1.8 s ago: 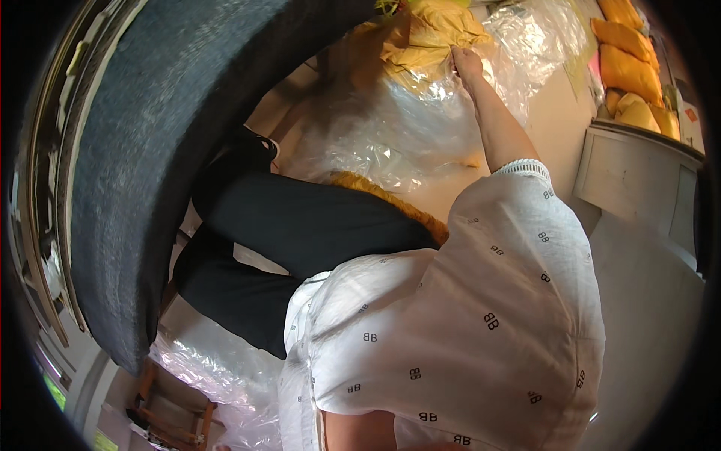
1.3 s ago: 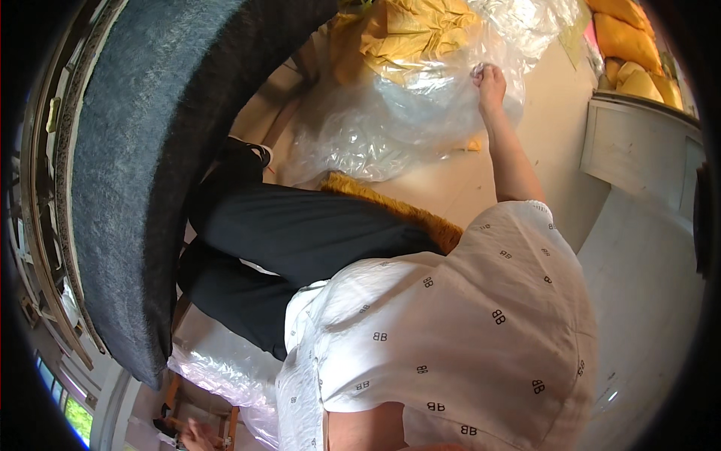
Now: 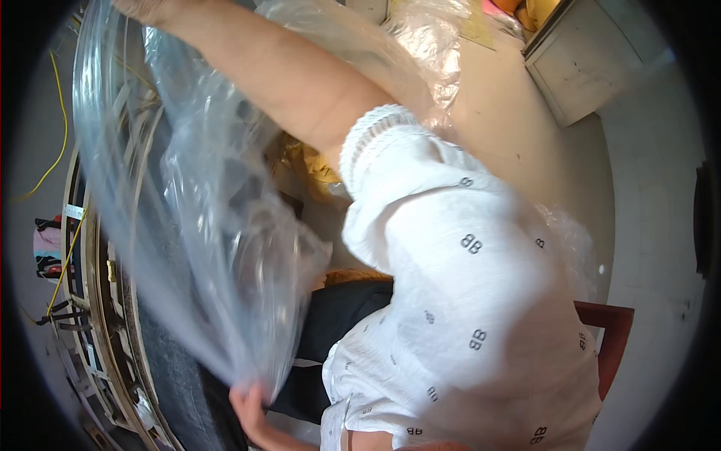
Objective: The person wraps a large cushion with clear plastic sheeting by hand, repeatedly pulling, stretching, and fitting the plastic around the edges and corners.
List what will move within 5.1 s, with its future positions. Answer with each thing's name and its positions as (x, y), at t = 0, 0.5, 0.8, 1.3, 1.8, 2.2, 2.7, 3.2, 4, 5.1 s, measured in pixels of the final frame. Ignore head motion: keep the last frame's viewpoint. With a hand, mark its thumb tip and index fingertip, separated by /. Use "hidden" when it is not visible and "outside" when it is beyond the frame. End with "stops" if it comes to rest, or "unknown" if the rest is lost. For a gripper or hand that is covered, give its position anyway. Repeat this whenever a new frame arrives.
clear plastic sheet: (214, 214) (224, 345) (226, 353) (224, 388) (220, 348) (213, 350) (218, 368) (213, 374) (198, 391) (198, 391)
left hand: (256, 385)/(257, 386) outside outside outside (221, 440)/(211, 450) (196, 437)/(192, 446) outside outside outside outside

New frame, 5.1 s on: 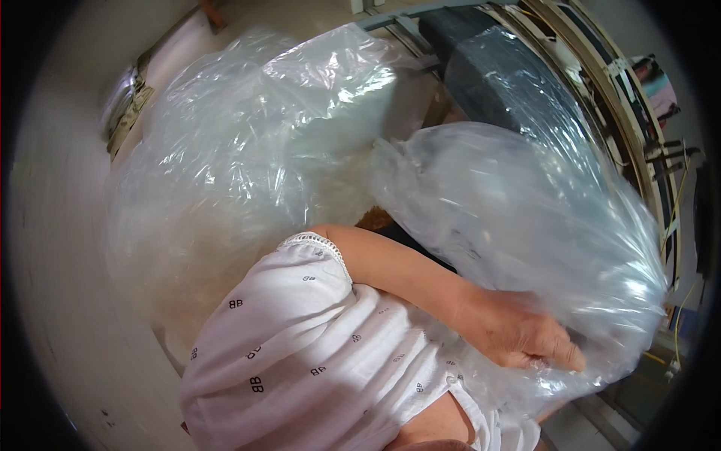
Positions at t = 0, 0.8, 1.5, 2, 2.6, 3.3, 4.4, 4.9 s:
clear plastic sheet: (530, 237) (546, 364) (562, 271) (484, 284) (521, 295) (532, 298) (548, 244) (525, 233)
left hand: (539, 376)/(554, 375) (582, 352)/(593, 344) (573, 58)/(569, 55) (538, 208)/(547, 205) (529, 186)/(523, 199) (477, 263)/(482, 260) outside (450, 82)/(446, 81)
right hand: (523, 230)/(514, 217) (582, 363)/(610, 355) (596, 405)/(598, 395) (568, 427)/(579, 426) (575, 417)/(580, 408) (507, 354)/(519, 346) (601, 409)/(607, 402) (594, 372)/(596, 366)

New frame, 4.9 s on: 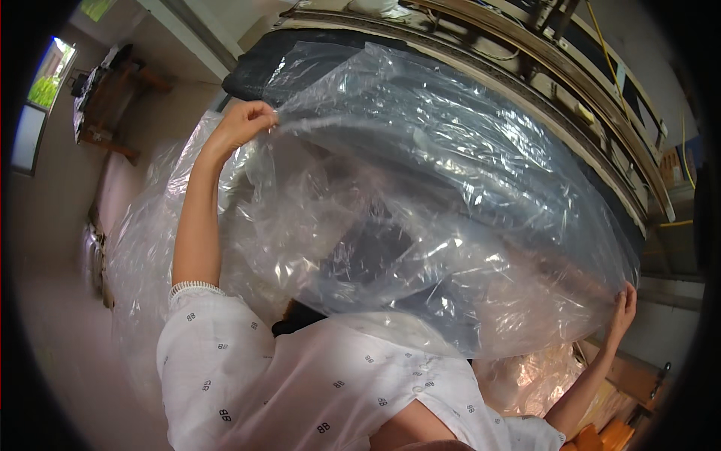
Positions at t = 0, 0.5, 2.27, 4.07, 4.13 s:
clear plastic sheet: (462, 130) (452, 153) (432, 160) (457, 194) (455, 194)
clear plastic sheet: (422, 220) (430, 218) (413, 191) (485, 228) (484, 228)
left hand: (273, 123)/(274, 122) (353, 97)/(350, 83) (291, 57)/(289, 51) (270, 44)/(263, 44) (269, 44)/(263, 44)
right hand: (626, 291)/(625, 283) (630, 278)/(627, 273) (622, 283)/(620, 284) (618, 263)/(613, 266) (617, 261)/(613, 264)

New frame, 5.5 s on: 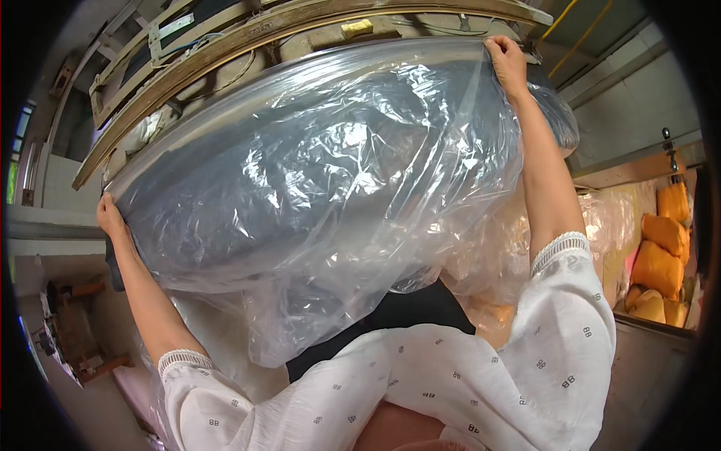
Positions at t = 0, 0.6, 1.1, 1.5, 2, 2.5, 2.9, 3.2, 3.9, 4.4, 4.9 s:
clear plastic sheet: (327, 169) (324, 165) (328, 167) (356, 194) (406, 240) (390, 291) (454, 281) (426, 194) (314, 219) (281, 250) (282, 244)
clear plastic sheet: (327, 197) (325, 186) (325, 189) (354, 217) (398, 257) (371, 300) (419, 292) (388, 250) (320, 258) (267, 284) (281, 284)
left hand: (109, 193)/(111, 193) (103, 198)/(108, 195) (107, 195)/(111, 194) (162, 143)/(155, 127) (220, 235)/(217, 215) (70, 305)/(66, 299) (126, 206)/(122, 207) (117, 239)/(116, 238) (130, 207)/(127, 207) (127, 200)/(125, 200) (123, 201)/(120, 199)
right hand: (489, 43)/(490, 43) (500, 38)/(511, 45) (486, 50)/(501, 63) (520, 119)/(529, 134) (518, 155)/(512, 144) (526, 235)/(524, 224) (627, 225)/(629, 227) (563, 98)/(562, 76) (520, 37)/(525, 29) (141, 246)/(150, 218) (516, 306)/(521, 299)

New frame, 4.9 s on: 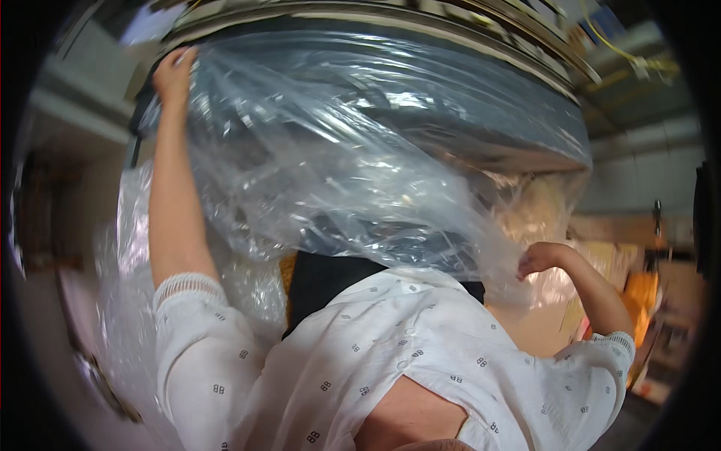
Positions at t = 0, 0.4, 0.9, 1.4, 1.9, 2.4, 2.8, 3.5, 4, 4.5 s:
clear plastic sheet: (372, 135) (457, 143) (439, 135) (436, 132) (450, 114) (412, 117) (412, 115) (419, 117) (496, 139) (475, 182)
clear plastic sheet: (349, 175) (445, 166) (428, 161) (428, 154) (442, 133) (405, 133) (405, 130) (413, 128) (488, 151) (464, 182)
left hand: (194, 49)/(186, 50) (176, 65)/(169, 68) (146, 95)/(139, 98) (106, 119)/(103, 117) (91, 128)/(94, 123) (152, 54)/(152, 56) (151, 51)/(148, 56) (107, 66)/(107, 70) (537, 93)/(533, 67) (115, 124)/(117, 118)
right hand: (521, 278)/(522, 276) (639, 164)/(645, 160) (555, 127)/(562, 121) (552, 106)/(554, 110) (592, 85)/(589, 81) (559, 81)/(559, 82) (558, 82)/(568, 89) (561, 93)/(565, 101) (575, 119)/(573, 126) (528, 201)/(531, 199)

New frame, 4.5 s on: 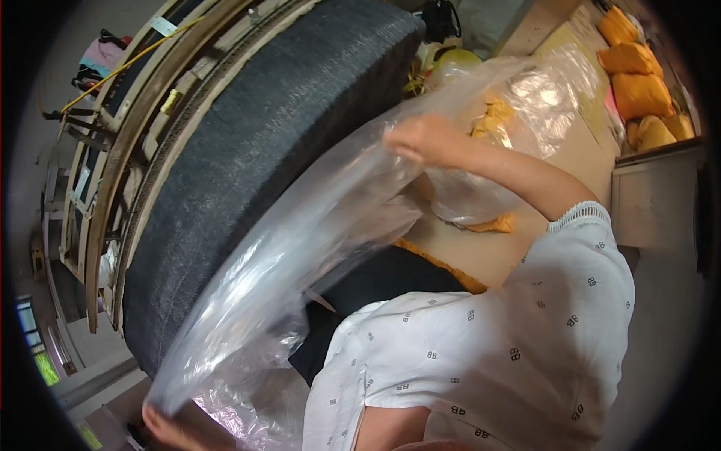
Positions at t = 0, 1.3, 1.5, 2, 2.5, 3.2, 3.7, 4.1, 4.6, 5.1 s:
clear plastic sheet: (310, 225) (276, 194) (248, 232) (218, 269) (203, 289) (263, 184) (253, 224) (268, 190) (252, 191) (254, 201)
clear plastic sheet: (299, 242) (284, 236) (253, 272) (225, 297) (211, 305) (260, 216) (260, 248) (268, 207) (252, 208) (252, 213)
left hand: (147, 408)/(145, 401) (147, 353)/(153, 352) (135, 313)/(135, 313) (128, 313)/(130, 311) (128, 306)/(128, 305) (130, 310)/(130, 309) (131, 328)/(132, 329) (137, 336)/(137, 337) (139, 339)/(139, 338) (137, 377)/(136, 375)
right hand: (399, 146)/(399, 141) (354, 8)/outside outside (159, 283)/(147, 265) (130, 274)/(148, 270) (545, 38)/(526, 20) (417, 155)/(417, 175) (396, 68)/(370, 82) (323, 39)/(343, 21) (313, 38)/(319, 35)

